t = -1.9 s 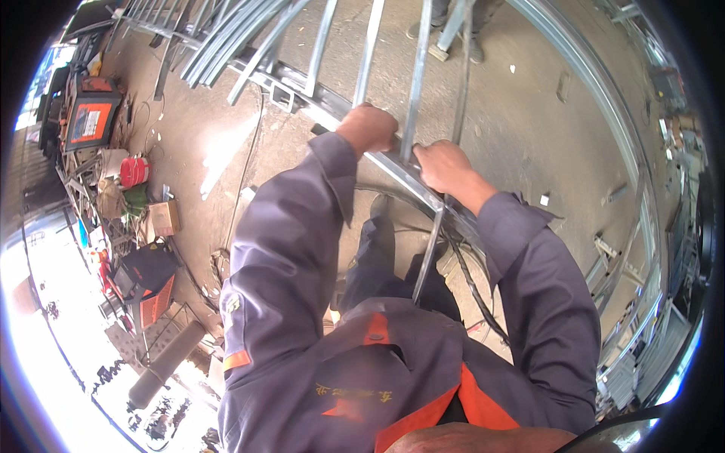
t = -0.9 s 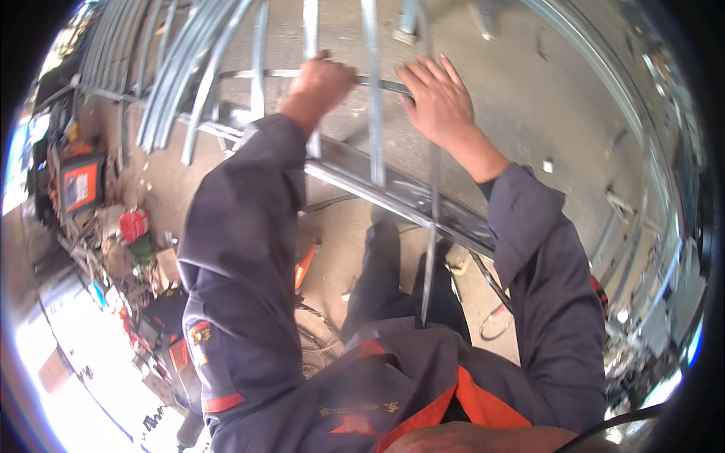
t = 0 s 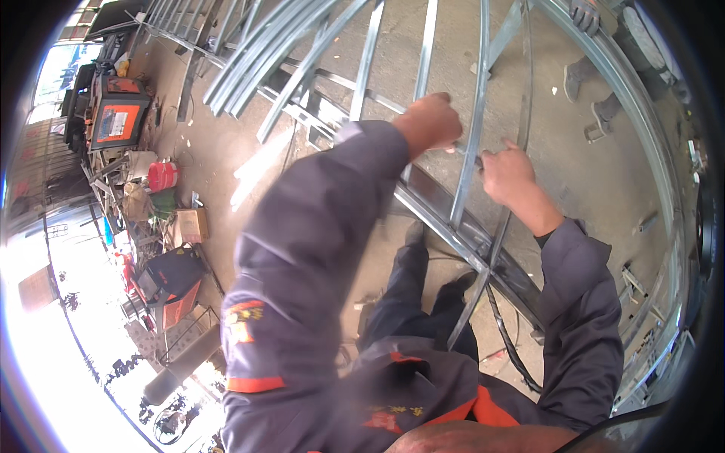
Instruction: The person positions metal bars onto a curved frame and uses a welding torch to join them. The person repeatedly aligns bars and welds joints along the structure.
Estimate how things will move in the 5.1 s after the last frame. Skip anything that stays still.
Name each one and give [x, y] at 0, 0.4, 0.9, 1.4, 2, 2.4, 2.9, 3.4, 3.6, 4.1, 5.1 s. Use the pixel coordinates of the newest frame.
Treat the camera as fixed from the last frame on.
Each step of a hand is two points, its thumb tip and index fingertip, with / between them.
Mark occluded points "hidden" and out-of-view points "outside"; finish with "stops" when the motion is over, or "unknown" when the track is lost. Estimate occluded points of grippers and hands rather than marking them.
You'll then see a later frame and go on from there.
thin flat metal strip: [379, 101] [394, 109] [384, 118] [392, 101] [389, 108] [414, 107] [515, 212] [579, 321] [576, 358] [584, 360] [560, 333]
left hand: [445, 152]/[438, 137] [347, 76]/[330, 80] [345, 86]/[346, 94] [352, 72]/[359, 76] [341, 56]/[346, 57] [339, 56]/[346, 62] [367, 63]/[356, 54] [563, 319]/[580, 302] [556, 323]/[565, 307] [560, 326]/[566, 315] [548, 345]/[554, 327]
right hand: [488, 171]/[488, 169] [487, 175]/[488, 170] [486, 186]/[486, 181] [478, 207]/[481, 199] [516, 166]/[519, 155] [493, 184]/[486, 187] [563, 268]/[570, 269] [593, 387]/[600, 385] [585, 397]/[593, 394] [591, 385]/[599, 380] [582, 366]/[583, 361]

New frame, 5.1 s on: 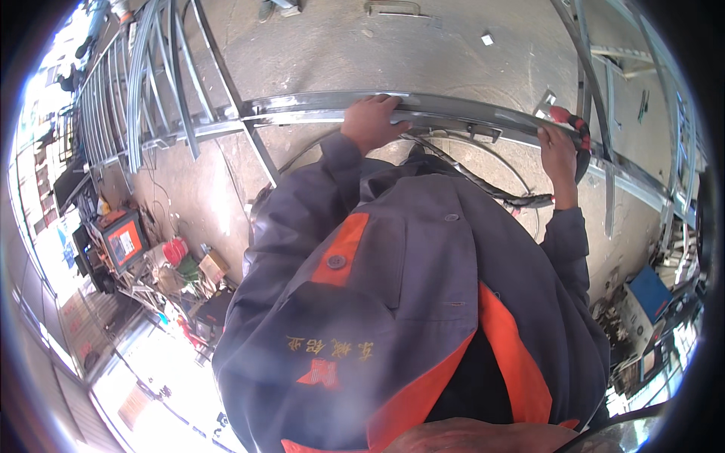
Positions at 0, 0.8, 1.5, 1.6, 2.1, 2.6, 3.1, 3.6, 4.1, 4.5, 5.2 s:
thin flat metal strip: [413, 103] [310, 100] hidden hidden hidden hidden hidden hidden hidden hidden hidden
square galvanized metal bar: hidden hidden [144, 112] [147, 102] [146, 93] [156, 133] [223, 106] [303, 13] [307, 10] [305, 9] [319, 41]
square galvanized metal bar: hidden hidden [140, 113] [144, 103] [144, 97] [155, 138] [184, 147] [183, 139] [182, 142] [183, 145] [190, 153]
left hand: [407, 124]/[396, 104] [224, 139]/[214, 138] [151, 154]/[144, 153] [152, 153]/[147, 153] [176, 181]/[176, 176] [241, 228]/[236, 222] [262, 229]/[267, 230] [262, 225]/[263, 227] [253, 223]/[256, 224] stops
right hand: [542, 130]/[544, 127] [438, 112]/[441, 100] [287, 143]/[293, 128] [281, 143]/[287, 128] [215, 148]/[216, 132] [190, 192]/[198, 169] [236, 156]/[244, 135] [306, 41]/[319, 30] [314, 31]/[324, 18] [314, 29]/[322, 20] [309, 39]/[314, 30]

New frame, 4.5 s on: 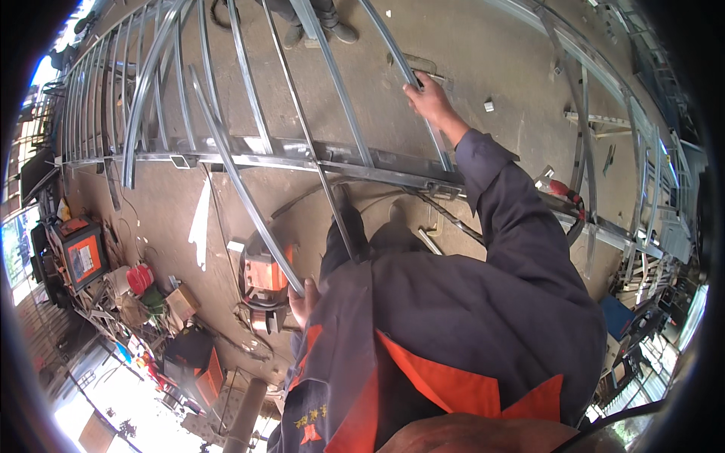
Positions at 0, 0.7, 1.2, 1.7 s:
square galvanized metal bar: [401, 63] [402, 99] [390, 74] [390, 74]
square galvanized metal bar: [233, 173] [242, 186] [235, 169] [333, 135]
left hand: [306, 279]/[306, 277] [300, 279]/[299, 278] [307, 295]/[303, 292] [339, 295]/[334, 292]
right hand: [403, 86]/[407, 78] [388, 92]/[390, 84] [404, 99]/[414, 88] [325, 212]/[325, 203]

